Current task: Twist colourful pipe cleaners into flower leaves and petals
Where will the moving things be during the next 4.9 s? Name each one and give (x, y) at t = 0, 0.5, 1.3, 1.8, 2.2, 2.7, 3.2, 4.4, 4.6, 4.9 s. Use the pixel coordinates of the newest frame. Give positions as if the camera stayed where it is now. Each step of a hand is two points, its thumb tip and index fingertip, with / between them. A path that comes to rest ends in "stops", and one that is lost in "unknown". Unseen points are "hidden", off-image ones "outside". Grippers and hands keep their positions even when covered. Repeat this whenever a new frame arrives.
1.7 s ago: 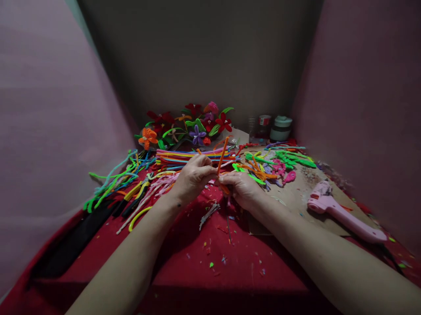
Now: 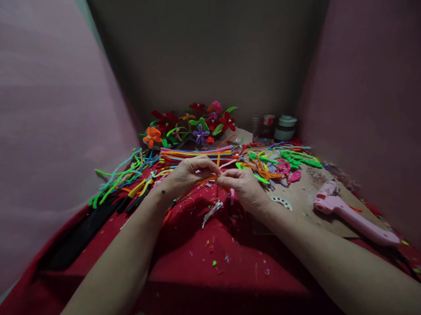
orange pipe cleaner: (218, 171) (209, 170) (217, 167) (216, 169) (219, 185) (217, 188) (220, 192) (224, 179) (226, 178) (228, 179)
left hand: (219, 177)/(219, 176) (216, 180)/(213, 182) (217, 175)/(215, 177) (218, 180)/(212, 183) (220, 185)/(218, 188) (216, 180)/(212, 183) (218, 181)/(215, 183) (224, 183)/(218, 188) (222, 183)/(215, 187) (220, 172)/(216, 174)
right hand: (217, 180)/(219, 186) (215, 181)/(218, 188) (217, 177)/(218, 183) (219, 179)/(216, 184) (219, 177)/(216, 181) (215, 183)/(219, 189) (213, 188)/(220, 193) (223, 175)/(227, 178) (226, 172)/(230, 174) (226, 171)/(231, 174)

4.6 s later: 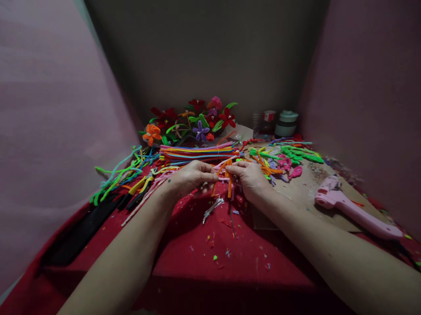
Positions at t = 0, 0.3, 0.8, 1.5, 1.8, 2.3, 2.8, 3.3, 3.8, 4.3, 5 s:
orange pipe cleaner: (226, 173) (228, 174) (228, 171) (227, 174) (226, 173) (227, 172) (228, 174) (230, 172) (227, 168) (225, 168) (224, 160)
left hand: (222, 179)/(215, 183) (220, 168)/(215, 169) (224, 166)/(221, 169) (229, 170)/(223, 178) (230, 177)/(221, 173) (226, 178)/(226, 177) (226, 186)/(227, 180) (232, 178)/(229, 176) (229, 169)/(225, 173) (223, 167)/(220, 169) (227, 170)/(223, 171)
right hand: (226, 167)/(230, 170) (226, 167)/(231, 170) (225, 169)/(230, 173) (225, 170)/(229, 174) (224, 169)/(228, 171) (227, 166)/(231, 167) (228, 168)/(230, 168) (230, 166)/(233, 168) (227, 167)/(230, 167) (218, 180)/(220, 182) (228, 163)/(231, 164)

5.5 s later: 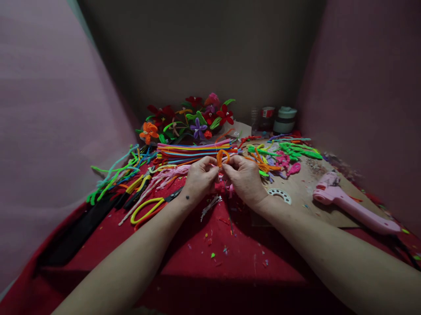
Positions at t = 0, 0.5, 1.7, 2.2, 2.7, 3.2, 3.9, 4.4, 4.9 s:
orange pipe cleaner: (221, 158) (222, 159) (224, 170) (225, 166) (221, 170) (218, 174) (217, 178) (215, 180) (214, 181)
left hand: (222, 168)/(221, 167) (222, 168)/(223, 166) (223, 175)/(219, 175) (224, 174)/(219, 174) (220, 163)/(217, 163) (220, 166)/(216, 168) (216, 173)/(213, 177) (213, 175)/(211, 179) (212, 176)/(212, 180)
right hand: (223, 166)/(223, 170) (224, 160)/(224, 168) (224, 161)/(226, 165) (219, 167)/(222, 165) (216, 177)/(216, 177) (214, 179)/(219, 183) (214, 182)/(217, 184) (212, 184)/(220, 190) (211, 181)/(215, 185)

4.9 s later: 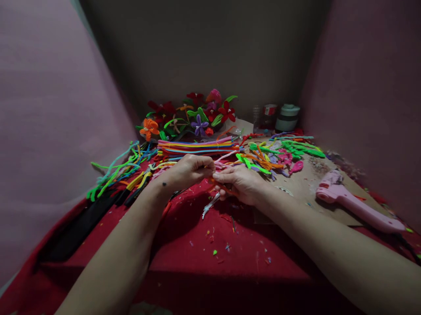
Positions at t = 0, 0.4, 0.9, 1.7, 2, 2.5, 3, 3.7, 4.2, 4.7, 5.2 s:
orange pipe cleaner: (216, 179) (218, 174) (218, 170) (218, 162) (219, 162) (228, 156) (227, 156) (226, 159) stops
left hand: (215, 173)/(214, 177) (218, 169)/(216, 172) (220, 165)/(215, 171) (222, 164)/(220, 170) (218, 154)/(217, 167) (218, 163)/(218, 168) (225, 157)/(217, 161) (233, 172)/(226, 177) (233, 170)/(231, 164) (228, 168)/(227, 166) (227, 167)/(225, 165)
right hand: (213, 178)/(217, 182) (215, 179)/(217, 179) (216, 177)/(222, 184) (217, 175)/(224, 180) (216, 169)/(220, 173) (222, 161)/(226, 164) (227, 156)/(230, 156) (222, 162)/(226, 164) (224, 160)/(228, 161) (223, 164)/(228, 165) (225, 164)/(227, 167)

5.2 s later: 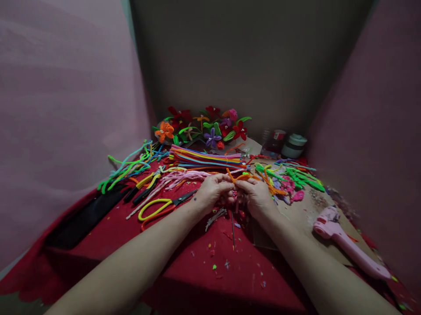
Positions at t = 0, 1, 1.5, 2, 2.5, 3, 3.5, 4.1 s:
orange pipe cleaner: (237, 179) (237, 178) (238, 178) (239, 180) (242, 179) (240, 175) (240, 180) (233, 170)
left hand: (236, 186)/(234, 183) (236, 185)/(236, 183) (233, 179)/(234, 185) (234, 186)/(233, 190) (233, 187)/(234, 184) (235, 183)/(235, 192) (237, 187)/(238, 195) (223, 173)/(221, 178)
right hand: (235, 183)/(236, 186) (235, 180)/(236, 186) (236, 180)/(235, 182) (237, 183)/(235, 188) (242, 180)/(247, 182) (238, 178)/(236, 179) (239, 176)/(239, 183) (237, 175)/(234, 188)

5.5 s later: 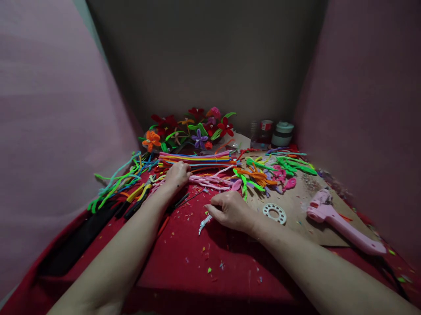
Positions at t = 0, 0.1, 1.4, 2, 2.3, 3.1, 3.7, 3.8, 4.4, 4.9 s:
orange pipe cleaner: hidden hidden (194, 158) (171, 135) (213, 161) (222, 170) (223, 180) (222, 182) (222, 173) (218, 174)
left hand: (189, 172)/(190, 173) (191, 171)/(193, 173) (176, 167)/(178, 164) (152, 156)/(154, 153) (197, 161)/(197, 163) (217, 167)/(218, 171) (221, 173)/(219, 178) (223, 174)/(221, 177) (233, 184)/(230, 186) (213, 166)/(211, 174)
right hand: (209, 207)/(219, 217) (209, 206)/(219, 216) (209, 204)/(220, 213) (210, 198)/(221, 210) (222, 172)/(217, 176) (231, 165)/(230, 171) (226, 177)/(225, 182) (223, 183)/(222, 190) (219, 194)/(219, 206) (219, 179)/(220, 182)

